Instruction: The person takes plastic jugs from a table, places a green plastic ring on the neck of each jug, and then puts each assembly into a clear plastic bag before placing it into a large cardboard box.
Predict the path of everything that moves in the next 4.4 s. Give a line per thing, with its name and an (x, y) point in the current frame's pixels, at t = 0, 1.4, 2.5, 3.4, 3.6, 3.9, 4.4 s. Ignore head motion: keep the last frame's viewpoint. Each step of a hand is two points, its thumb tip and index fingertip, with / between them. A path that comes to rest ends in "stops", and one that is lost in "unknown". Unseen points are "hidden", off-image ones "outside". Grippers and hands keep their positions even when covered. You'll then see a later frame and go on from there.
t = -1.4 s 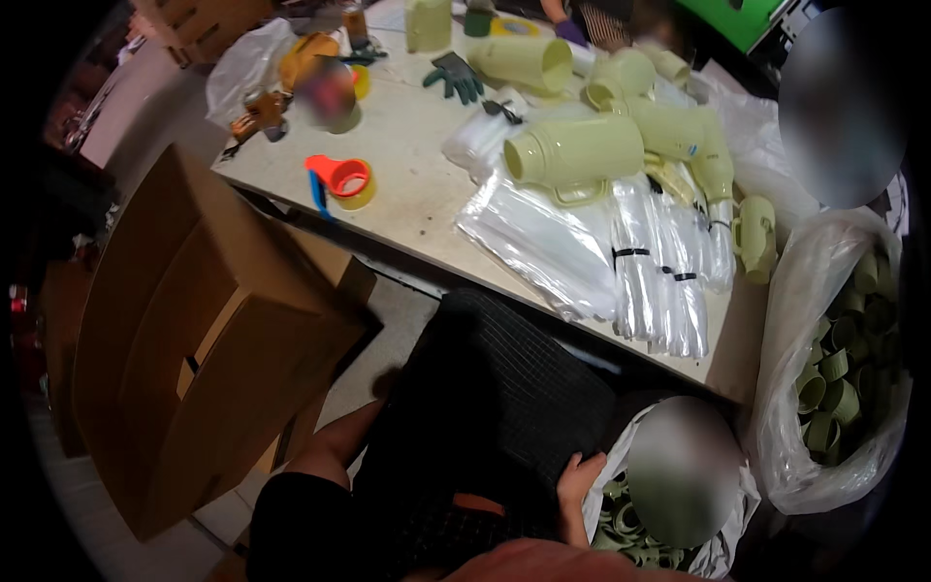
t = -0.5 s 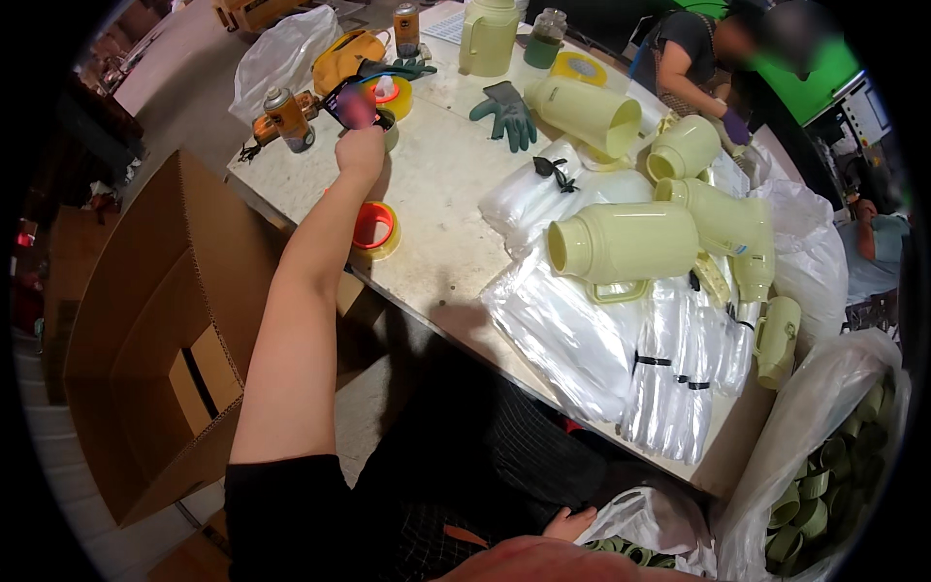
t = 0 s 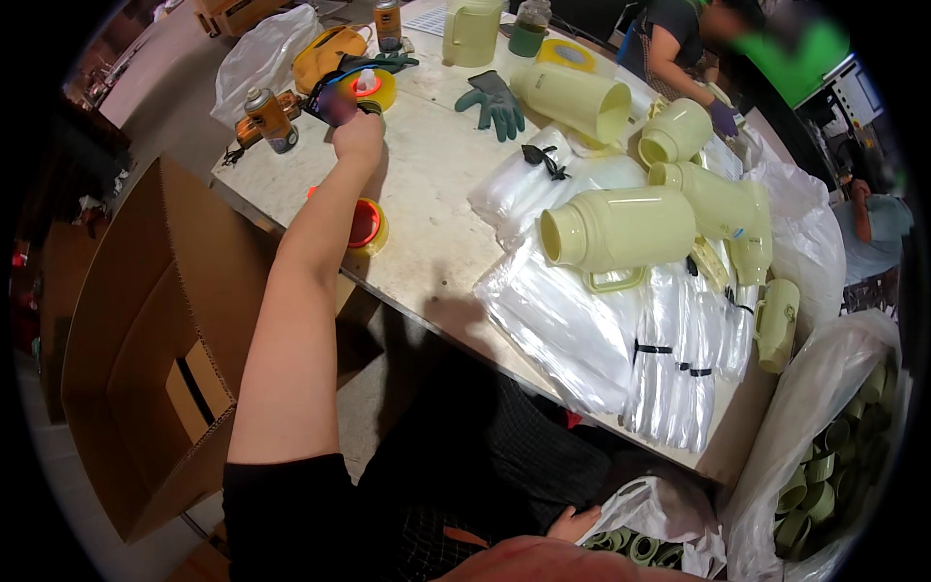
large cardboard box: (175, 349) (175, 349) (175, 349) (205, 377) (216, 386) (234, 418) (229, 388)
left hand: (369, 129)/(369, 130) (445, 177)/(425, 160) (521, 470)/(515, 461) (179, 442)/(164, 415) (203, 409)/(179, 386) (273, 460)/(269, 458) (347, 442)/(336, 407)
right hand: (572, 509)/(588, 506) (570, 488)/(591, 484) (603, 473)/(615, 469) (617, 480)/(637, 472) (615, 478)/(632, 470) (594, 471)/(608, 462) (606, 487)/(616, 480)

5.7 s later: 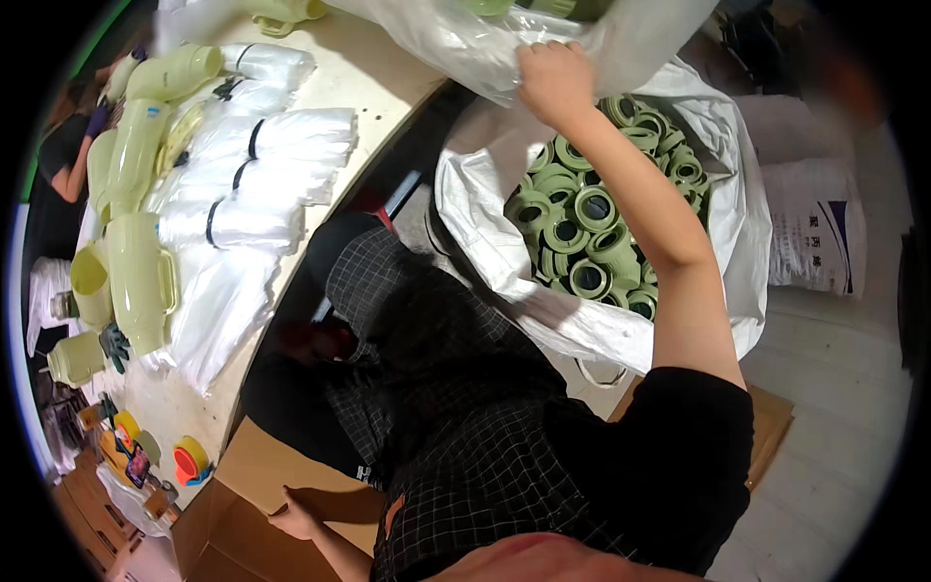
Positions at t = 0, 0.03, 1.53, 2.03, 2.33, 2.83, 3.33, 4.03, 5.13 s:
large cardboard box: (269, 524) (267, 521) (263, 529) (296, 560) stops
white sack of green rings: (604, 218) (604, 218) (562, 217) (579, 208) (571, 183) (568, 207) stops
large clear bag of green caps: (538, 29) (546, 33) outside stops
pale green plastic jug: (140, 281) (140, 281) (140, 281) (140, 281) (140, 281) (135, 317) (240, 406) (349, 348) (354, 402)
left hand: (283, 490)/(275, 512) (283, 488)/(275, 510) (282, 491)/(273, 515) (267, 477)/(240, 495) (208, 372)/(170, 363) (147, 313)/(143, 307) (207, 471)/(200, 448) (305, 371)/(285, 333) (344, 409)/(333, 382)
right hand: (528, 77)/(527, 61) (526, 76)/(526, 57) (367, 207)/(388, 198) (462, 248)/(465, 225) (462, 248)/(468, 230) (500, 245)/(508, 215) (315, 325)/(281, 224) (488, 227)/(504, 197) (413, 390)/(365, 341)

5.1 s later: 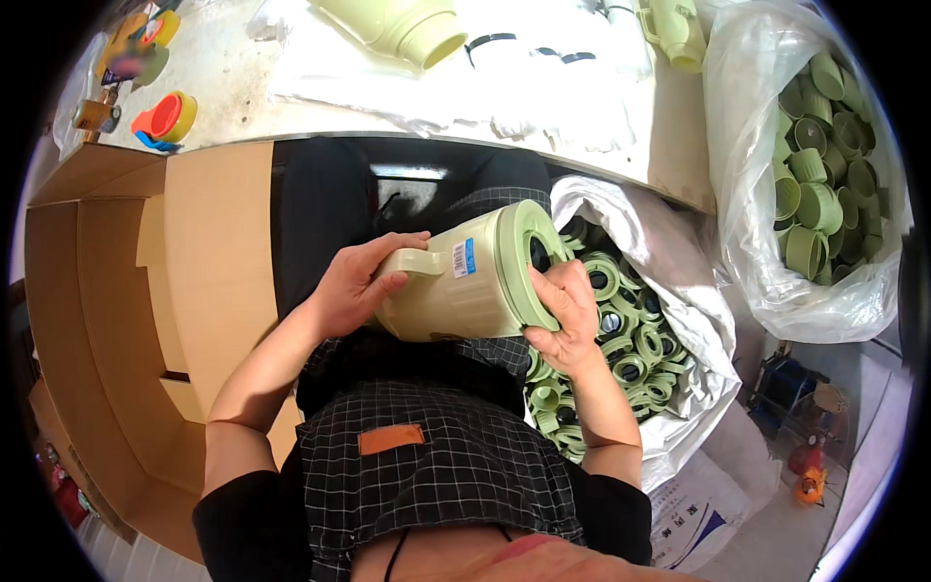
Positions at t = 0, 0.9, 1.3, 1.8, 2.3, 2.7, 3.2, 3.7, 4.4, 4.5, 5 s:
pale green plastic jug: (444, 284) (462, 280) (457, 267) (455, 259) (465, 249) (478, 252) (476, 265) (471, 259) (188, 422) (218, 464) hidden
pale green plastic jug: (393, 23) (393, 23) outside outside outside outside outside outside outside outside outside
green cup-shaped cap: hidden hidden (369, 296) (372, 274) (385, 265) (395, 267) (399, 295) stops
green plastic ring: (532, 266) (534, 253) (540, 245) (532, 242) (532, 243) (539, 241) (533, 248) (515, 242) hidden hidden hidden
small clear plastic bag: hidden hidden hidden hidden (409, 71) (452, 58) (553, 137) (510, 227) (191, 421) (222, 462) hidden
left hand: (411, 273)/(424, 243) (430, 304)/(432, 253) (443, 58)/(487, 31) (422, 43)/(428, 26) (423, 65)/(415, 66) (438, 41)/(441, 54) (508, 136)/(500, 159) (441, 288)/(459, 244) (187, 410)/(184, 392) (215, 427)/(213, 420) (186, 297)/(164, 265)
right hand: (522, 339)/(524, 266) (533, 261)/(536, 223) (533, 223)/(530, 180) (528, 228)/(526, 182) (526, 214)/(519, 179) (506, 161)/(510, 158) (531, 162)/(539, 155) (536, 287)/(532, 266) (331, 346)/(301, 309) (358, 300)/(341, 261) outside

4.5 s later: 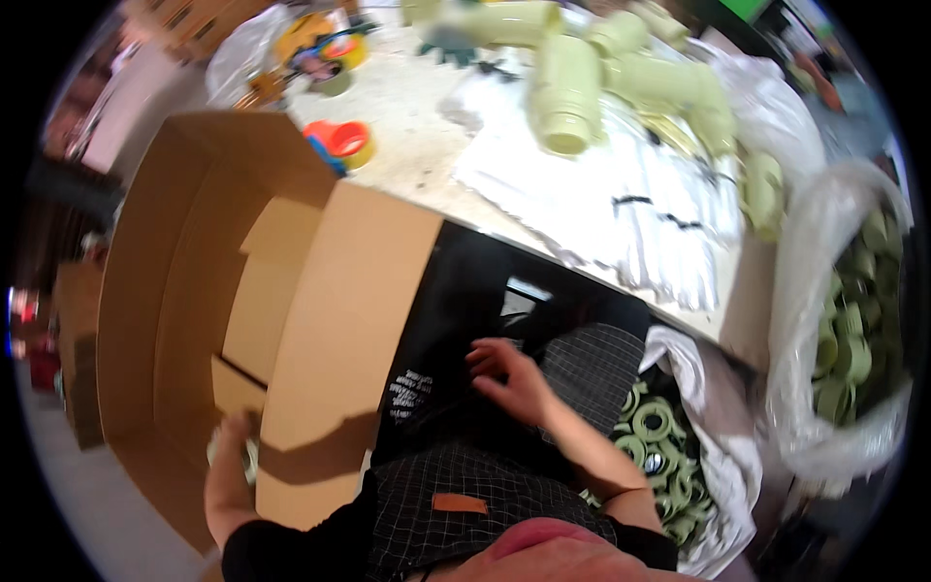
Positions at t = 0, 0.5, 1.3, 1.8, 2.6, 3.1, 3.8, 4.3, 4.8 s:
pale green plastic jug: (237, 454) hidden hidden hidden hidden hidden hidden (254, 445) (254, 445)
pale green plastic jug: (567, 93) (600, 100) (517, 359) (560, 363) (631, 342) (609, 371) (579, 362) (580, 359) (572, 382)
green cup-shaped cap: hidden hidden (820, 345) (641, 410) (607, 437) (537, 422) (496, 399) (495, 396) (502, 403)
small clear plastic bag: (237, 454) hidden hidden hidden hidden hidden hidden (250, 437) (250, 437)
left hand: (253, 423)/(252, 416) (304, 304)/(297, 265) (460, 327)/(467, 317) (481, 294)/(497, 300) (623, 276)/(579, 274) (572, 372)/(597, 309) (540, 358)/(559, 324) (547, 345)/(562, 319) (525, 366)/(546, 351)
right hand: (476, 379)/(475, 342) (577, 128)/(605, 138) (812, 340)/(819, 350) (632, 433)/(674, 370) (645, 405)/(647, 387) (572, 442)/(583, 437) (594, 447)/(600, 440) (630, 447)/(630, 449) (617, 423)/(634, 373)

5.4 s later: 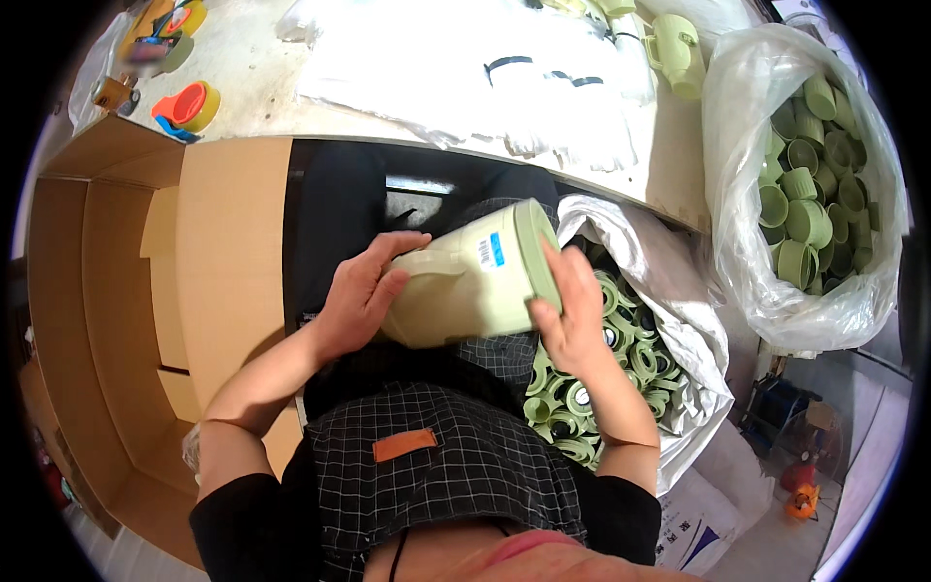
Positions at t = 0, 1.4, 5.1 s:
pale green plastic jug: (458, 284) (491, 259) hidden
left hand: (432, 314)/(444, 261) (528, 148)/(525, 151) (205, 249)/(206, 216)
right hand: (535, 289)/(542, 238) (563, 175)/(565, 175) (784, 464)/(823, 471)

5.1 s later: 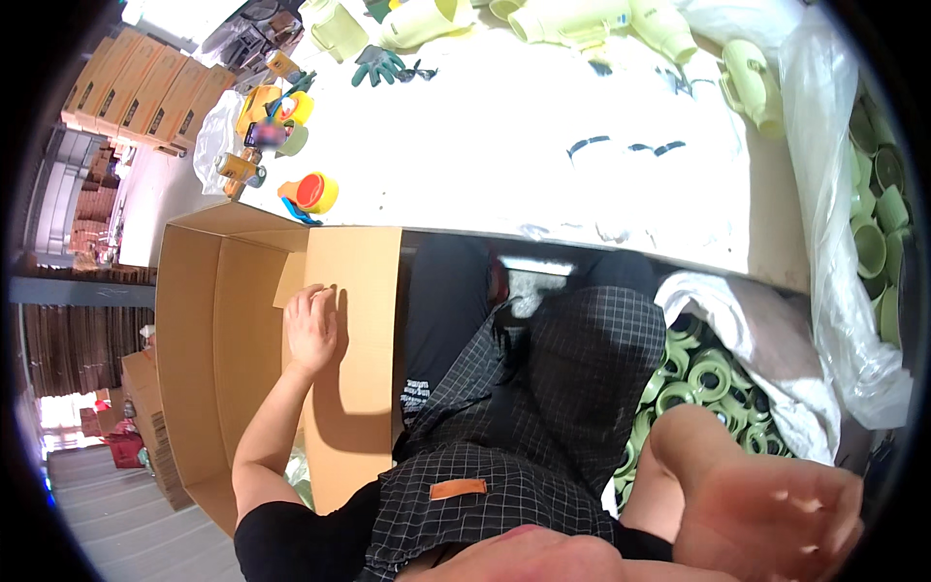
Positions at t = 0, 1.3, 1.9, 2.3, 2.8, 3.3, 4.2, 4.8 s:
pale green plastic jug: hidden (390, 47) (503, 285) (532, 314) (575, 333) (582, 340) (543, 369) (553, 376)
green cup-shaped cap: hidden (876, 320) (663, 325) (582, 400) (528, 406) (502, 399) (481, 392) (463, 385)
left hand: (329, 315)/(330, 289) (381, 76)/(386, 68) (397, 272)/(417, 255) (405, 258)/(430, 233) (583, 295)/(570, 221) (549, 305)/(560, 287) (512, 356)/(533, 331) (528, 404)/(534, 345)

